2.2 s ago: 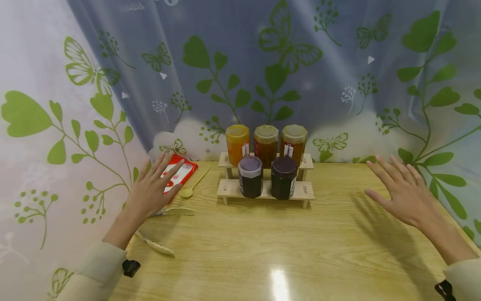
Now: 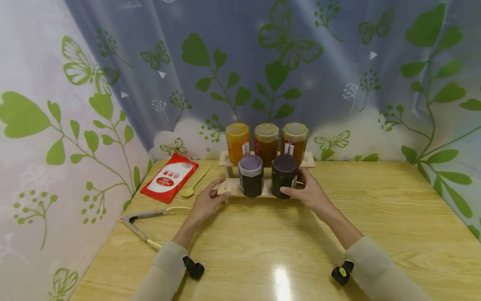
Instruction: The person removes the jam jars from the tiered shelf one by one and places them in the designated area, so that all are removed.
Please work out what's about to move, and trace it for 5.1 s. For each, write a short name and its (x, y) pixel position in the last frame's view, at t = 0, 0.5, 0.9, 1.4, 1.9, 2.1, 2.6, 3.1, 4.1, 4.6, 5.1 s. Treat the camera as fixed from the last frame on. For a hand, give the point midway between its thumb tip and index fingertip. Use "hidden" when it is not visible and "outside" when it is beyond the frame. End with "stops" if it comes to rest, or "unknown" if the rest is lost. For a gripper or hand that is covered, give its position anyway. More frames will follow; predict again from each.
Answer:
dark jam jar with dark purple lid: (284, 176) (284, 177) (288, 179) (303, 184) (328, 183) (340, 180) (352, 172) (349, 169) stops
right hand: (283, 176) (283, 173) (285, 177) (301, 179) (324, 178) (334, 175) (346, 166) (345, 162) (345, 164) (356, 164) (348, 166)

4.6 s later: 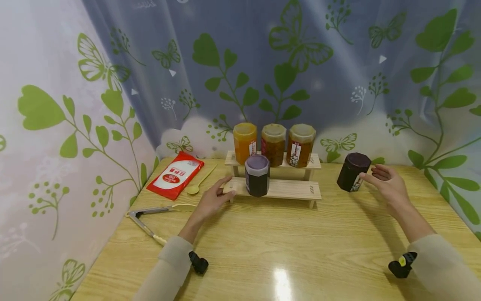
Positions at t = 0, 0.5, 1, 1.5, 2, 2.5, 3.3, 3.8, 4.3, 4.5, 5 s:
dark jam jar with lavender lid: (257, 176) (257, 176) (257, 176) (257, 176) (257, 176) (257, 176) (257, 176) (263, 179) (279, 183) (288, 185) (320, 186)
right hand: (362, 167) (354, 168) (329, 169) (301, 171) (280, 175) (264, 177) (256, 176) (261, 178) (277, 181) (287, 182) (317, 181)

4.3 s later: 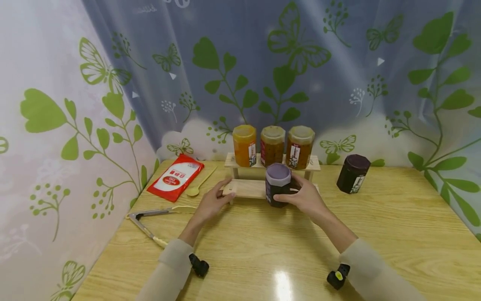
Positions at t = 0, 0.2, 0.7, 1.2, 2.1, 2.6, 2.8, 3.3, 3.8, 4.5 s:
dark jam jar with lavender lid: (278, 185) (288, 187) (319, 187) (351, 188) (392, 179) stops
right hand: (277, 182) (287, 183) (316, 183) (346, 183) (386, 173) (386, 174) (386, 174) (385, 174) (386, 175) (400, 165)

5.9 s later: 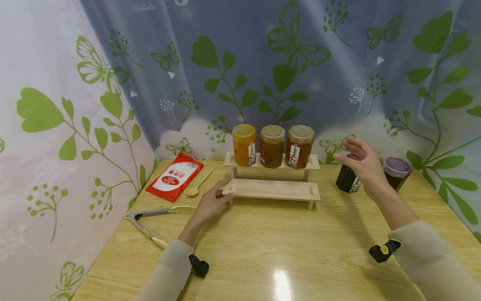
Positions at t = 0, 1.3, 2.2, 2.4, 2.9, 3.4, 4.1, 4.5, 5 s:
amber jam jar with white label: (299, 146) (299, 147) (304, 154) (309, 156) (330, 162) (347, 176) (356, 193) (361, 196) (372, 194)
right hand: (337, 145) (298, 146) (303, 150) (307, 152) (326, 158) (342, 171) (352, 187) (356, 190) (366, 188)

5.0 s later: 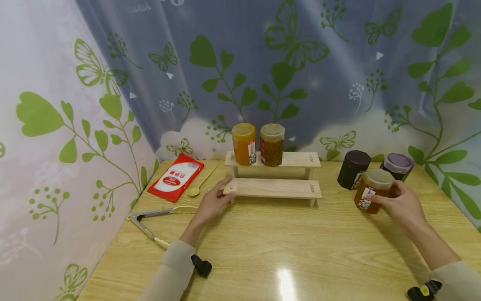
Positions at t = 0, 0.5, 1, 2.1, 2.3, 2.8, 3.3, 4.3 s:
amber jam jar with white label: (373, 191) (377, 187) (378, 187) stops
right hand: (367, 185) (370, 182) (373, 184) (374, 162) (361, 158) (326, 152) (300, 149) (272, 144)

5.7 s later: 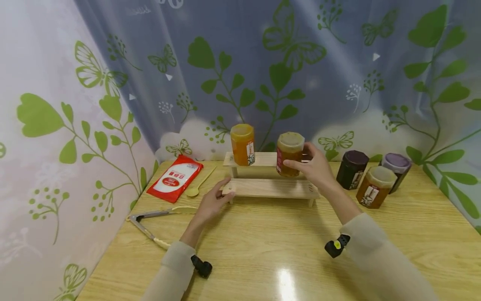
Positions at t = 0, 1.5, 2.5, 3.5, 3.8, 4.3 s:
brown jam jar with red label: (289, 155) (339, 183) (351, 198) (357, 202) stops
right hand: (287, 153) (337, 177) (347, 190) (355, 195) (359, 192) (361, 175)

